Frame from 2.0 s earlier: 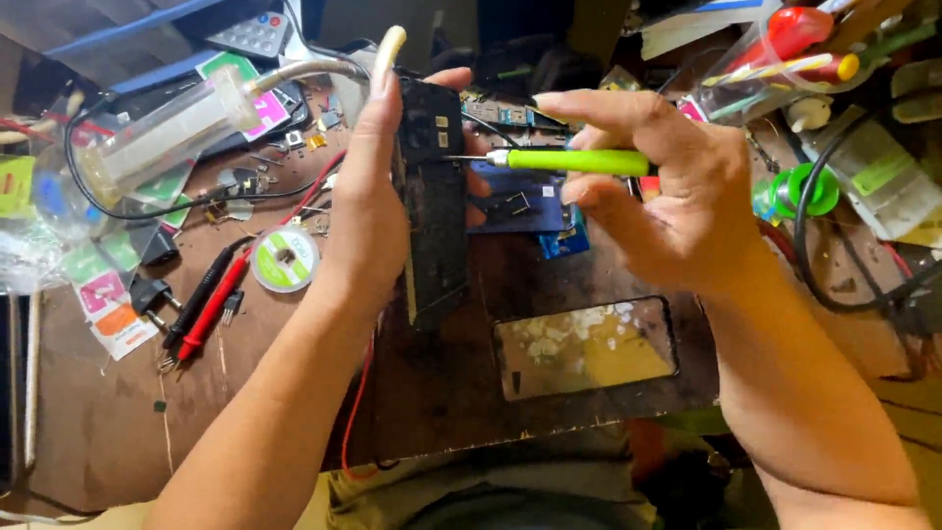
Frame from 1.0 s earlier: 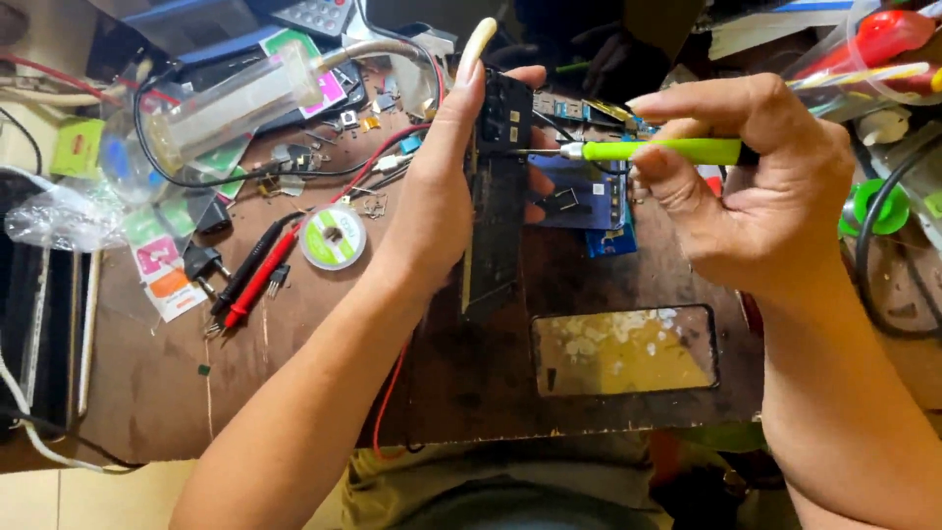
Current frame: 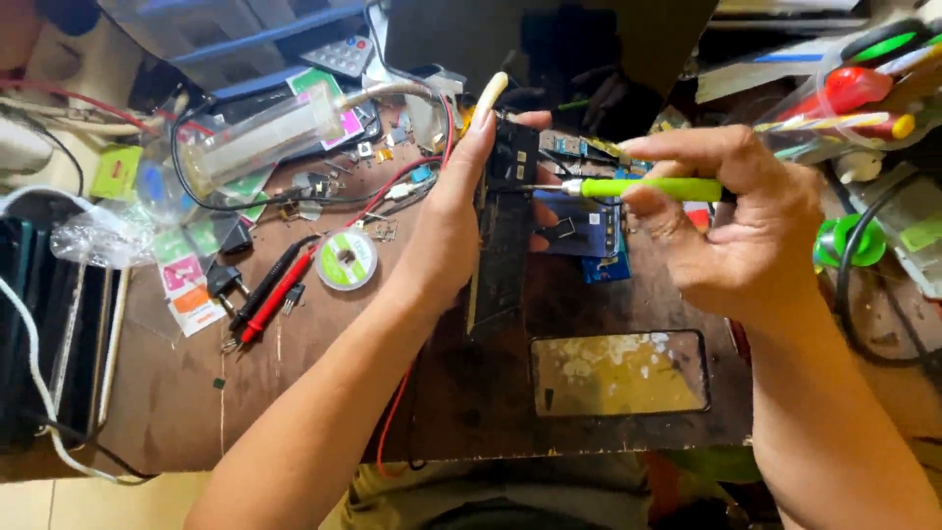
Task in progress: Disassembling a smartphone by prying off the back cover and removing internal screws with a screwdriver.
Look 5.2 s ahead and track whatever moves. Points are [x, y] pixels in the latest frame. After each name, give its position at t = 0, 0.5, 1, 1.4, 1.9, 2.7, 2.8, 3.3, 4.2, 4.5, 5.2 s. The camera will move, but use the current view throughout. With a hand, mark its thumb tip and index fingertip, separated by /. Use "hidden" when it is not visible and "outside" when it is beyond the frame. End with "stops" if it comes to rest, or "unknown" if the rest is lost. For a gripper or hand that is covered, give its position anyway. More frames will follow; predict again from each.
black smartphone with exposed battery: [500, 225] [505, 224] [508, 227] [511, 233] [506, 217] [509, 220] [508, 219] [509, 220] [508, 216] [506, 219] [475, 211]
lime green screwdriver: [633, 188] [636, 191] [641, 187] [646, 200] [644, 186] [646, 186] [645, 186] [646, 184] [643, 184] [649, 183] [657, 182]
left hand: [483, 121]/[548, 119] [485, 117]/[554, 116] [485, 117]/[554, 119] [481, 123]/[557, 118] [474, 117]/[551, 104] [481, 119]/[554, 109] [481, 116]/[553, 109] [482, 115]/[551, 106] [480, 113]/[549, 103] [476, 112]/[548, 108] [477, 103]/[536, 103]
right hand: [628, 191]/[644, 150] [642, 194]/[647, 149] [637, 202]/[649, 146] [647, 203]/[657, 158] [645, 201]/[662, 150] [641, 199]/[662, 149] [640, 204]/[665, 148] [642, 193]/[664, 147] [635, 199]/[659, 148] [638, 193]/[666, 150] [647, 179]/[658, 134]

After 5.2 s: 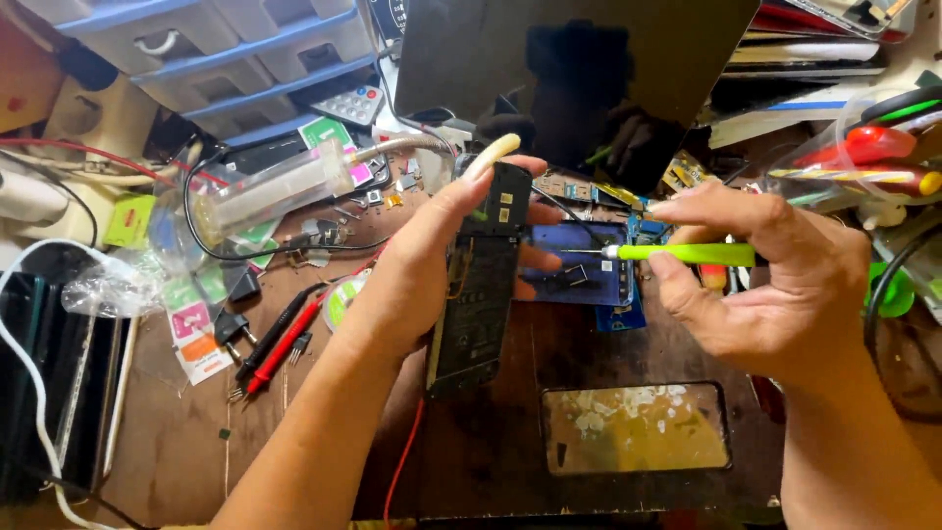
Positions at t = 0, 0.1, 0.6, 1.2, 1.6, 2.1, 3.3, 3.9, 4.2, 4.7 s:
black smartphone with exposed battery: [480, 280] [489, 281] [500, 290] [479, 244] [493, 258] [486, 253] [581, 172] [559, 243] [556, 246] [509, 195]
lime green screwdriver: [670, 253] [666, 256] [687, 256] [722, 150] [678, 165] [762, 191] [676, 234] [718, 228] [693, 220] [674, 273]
left hand: [481, 178]/[543, 167] [498, 184]/[554, 178] [514, 190]/[564, 190] [383, 159]/[474, 108] [401, 191]/[480, 121] [380, 186]/[462, 120] [566, 218]/[574, 164] [520, 216]/[564, 182] [578, 309]/[571, 182] [507, 259]/[510, 115]
right hand: [658, 248]/[669, 206] [654, 249]/[660, 215] [677, 247]/[687, 211] [732, 171]/[759, 126] [733, 164]/[716, 156] [792, 198]/[782, 178] [570, 290]/[642, 163] [655, 223]/[671, 134] [635, 219]/[627, 185] [621, 298]/[603, 258]

